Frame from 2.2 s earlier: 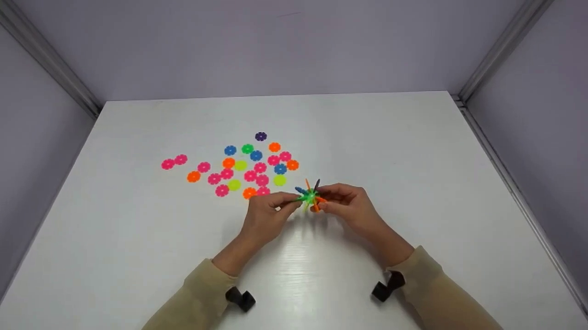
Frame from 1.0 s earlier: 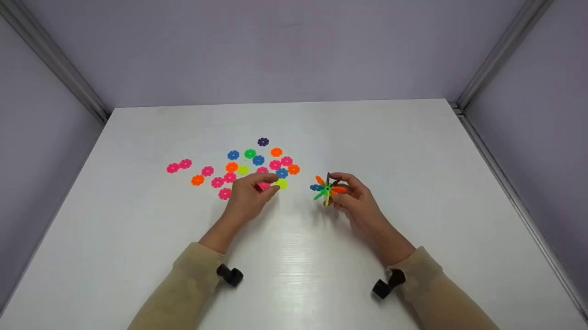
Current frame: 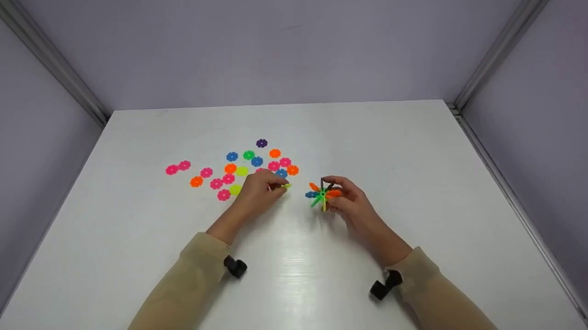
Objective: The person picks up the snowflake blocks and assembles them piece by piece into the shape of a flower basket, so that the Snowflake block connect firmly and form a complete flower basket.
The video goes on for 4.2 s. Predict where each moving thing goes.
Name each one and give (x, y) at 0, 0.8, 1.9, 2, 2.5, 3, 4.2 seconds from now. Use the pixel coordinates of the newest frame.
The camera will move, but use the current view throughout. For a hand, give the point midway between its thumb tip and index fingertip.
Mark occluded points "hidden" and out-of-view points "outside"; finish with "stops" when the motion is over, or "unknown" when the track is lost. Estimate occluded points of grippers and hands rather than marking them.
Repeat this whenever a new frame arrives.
multicolored snowflake block assembly with green hub: (323, 193) (309, 211) (313, 215) (313, 215) (315, 214) (316, 216) (316, 203)
yellow snowflake block: (287, 186) (304, 191) (307, 194) (307, 194) (307, 194) (310, 198) (302, 190)
left hand: (289, 185) (306, 192) (308, 193) (308, 193) (308, 193) (311, 198) (303, 188)
right hand: (325, 188) (312, 202) (313, 202) (313, 202) (314, 202) (314, 205) (319, 195)

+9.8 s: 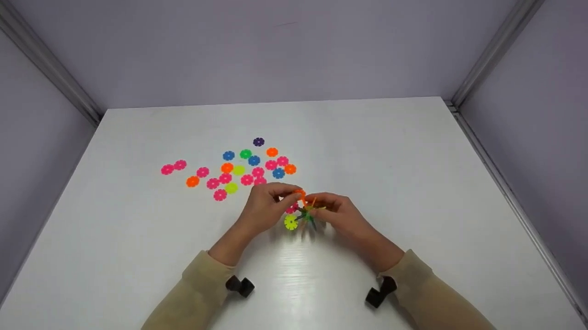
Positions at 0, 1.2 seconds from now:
multicolored snowflake block assembly with green hub: (307, 214) (312, 203)

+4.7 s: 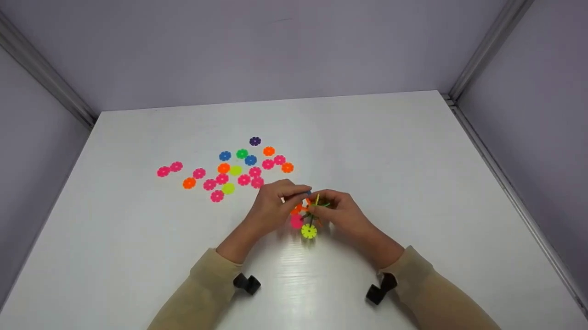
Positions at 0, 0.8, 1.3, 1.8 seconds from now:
yellow snowflake block: (309, 231) (310, 231) (306, 225) (313, 219)
right hand: (308, 203) (308, 202) (313, 196) (315, 190)

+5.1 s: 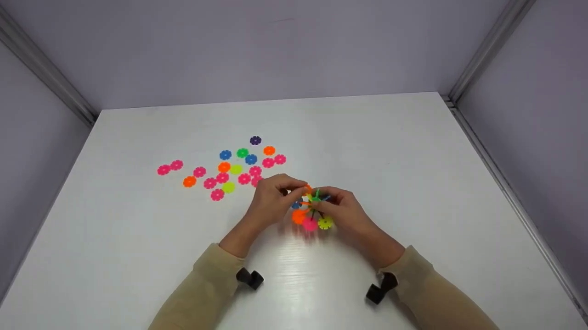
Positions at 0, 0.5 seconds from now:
pink snowflake block: (311, 225) (325, 220)
orange snowflake block: (300, 216) (313, 219)
left hand: (308, 186) (293, 169)

